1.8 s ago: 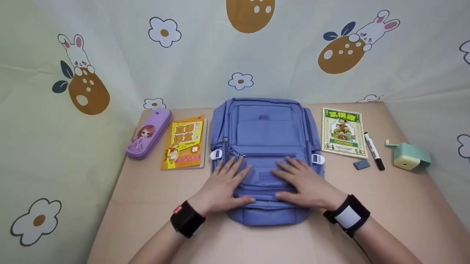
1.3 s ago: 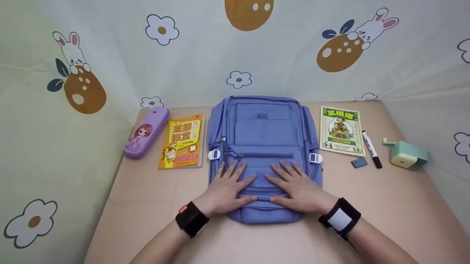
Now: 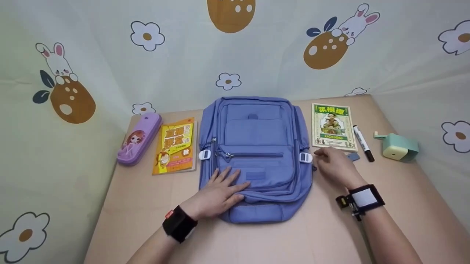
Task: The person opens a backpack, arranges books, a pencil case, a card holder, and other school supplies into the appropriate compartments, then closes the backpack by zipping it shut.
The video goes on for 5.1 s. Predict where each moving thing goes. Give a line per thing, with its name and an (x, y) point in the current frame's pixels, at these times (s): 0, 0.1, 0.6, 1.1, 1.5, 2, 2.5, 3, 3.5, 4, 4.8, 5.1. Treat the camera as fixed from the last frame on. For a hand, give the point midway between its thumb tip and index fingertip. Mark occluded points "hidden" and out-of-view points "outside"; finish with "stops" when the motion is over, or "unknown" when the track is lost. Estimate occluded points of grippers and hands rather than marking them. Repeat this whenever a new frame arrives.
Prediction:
left hand: (244, 191) (246, 192) (282, 193) (286, 201) (286, 199) (306, 174) (306, 165) (299, 160) (297, 160) (304, 173) (290, 184) (290, 183)
right hand: (313, 157) (311, 160) (308, 162) (308, 158) (307, 157) (308, 156) (308, 156) (308, 156) (309, 166) (311, 168) (310, 176) (309, 188)

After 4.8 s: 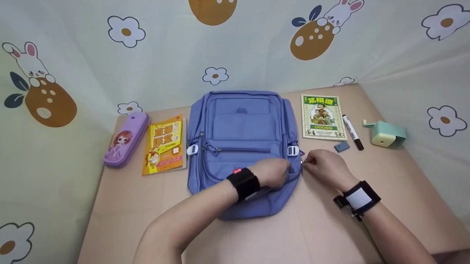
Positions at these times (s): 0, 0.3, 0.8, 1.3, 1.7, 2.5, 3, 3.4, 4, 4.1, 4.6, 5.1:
left hand: (281, 177) (281, 176) (279, 191) (255, 184) (257, 182) (237, 197) (234, 189) (243, 189) (225, 198) (223, 198) (223, 191) (225, 191)
right hand: (302, 167) (301, 180) (301, 181) (302, 182) (300, 189) (293, 194) (294, 196) (276, 201) (280, 201) (280, 202) (275, 204) (256, 206)

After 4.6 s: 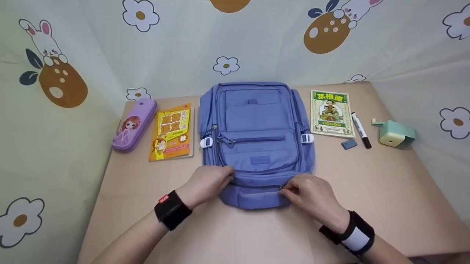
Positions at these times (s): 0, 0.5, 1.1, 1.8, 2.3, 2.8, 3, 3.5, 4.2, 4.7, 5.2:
left hand: (229, 180) (231, 180) (217, 181) (219, 176) (219, 175) (219, 176) (219, 176) (237, 193) (239, 206) (228, 196) (210, 191)
right hand: (280, 196) (261, 196) (261, 196) (251, 199) (249, 197) (283, 185) (282, 184) (282, 183) (282, 182) (281, 183) (278, 183)

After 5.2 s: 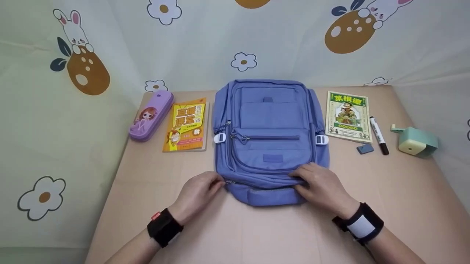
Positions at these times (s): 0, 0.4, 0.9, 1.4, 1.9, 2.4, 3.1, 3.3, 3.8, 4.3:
left hand: (220, 185) (225, 188) (219, 185) (208, 176) (209, 179) (208, 176) (209, 157) (209, 157) (208, 158) (207, 144)
right hand: (288, 183) (267, 188) (265, 187) (264, 188) (247, 185) (247, 184) (246, 187) (243, 187) (231, 182) (233, 182)

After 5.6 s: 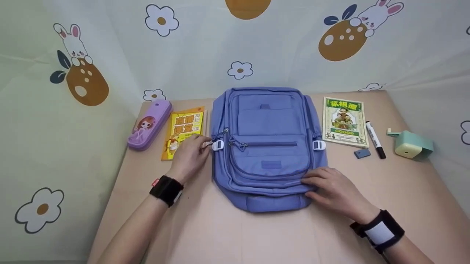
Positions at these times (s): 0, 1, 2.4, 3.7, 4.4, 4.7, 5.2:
green and cream book: (344, 122) (344, 122) (344, 122) (345, 121) (343, 118) (346, 111) (352, 112)
left hand: (209, 147) (244, 146) stops
right hand: (300, 190) (308, 141) (347, 142) (351, 139) (355, 130) (361, 121) (367, 123)

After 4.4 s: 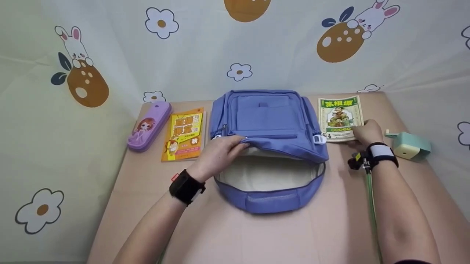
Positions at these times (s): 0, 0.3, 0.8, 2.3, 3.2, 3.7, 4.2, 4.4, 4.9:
green and cream book: (341, 119) (344, 112) (349, 112) (282, 165) (267, 148) (269, 151) stops
left hand: (244, 149) (242, 149) (243, 148) (245, 132) (245, 135) (245, 138) (245, 140) stops
right hand: (354, 131) (359, 122) (365, 124) (304, 167) (278, 148) (294, 158) (313, 144) (306, 138) (303, 143)

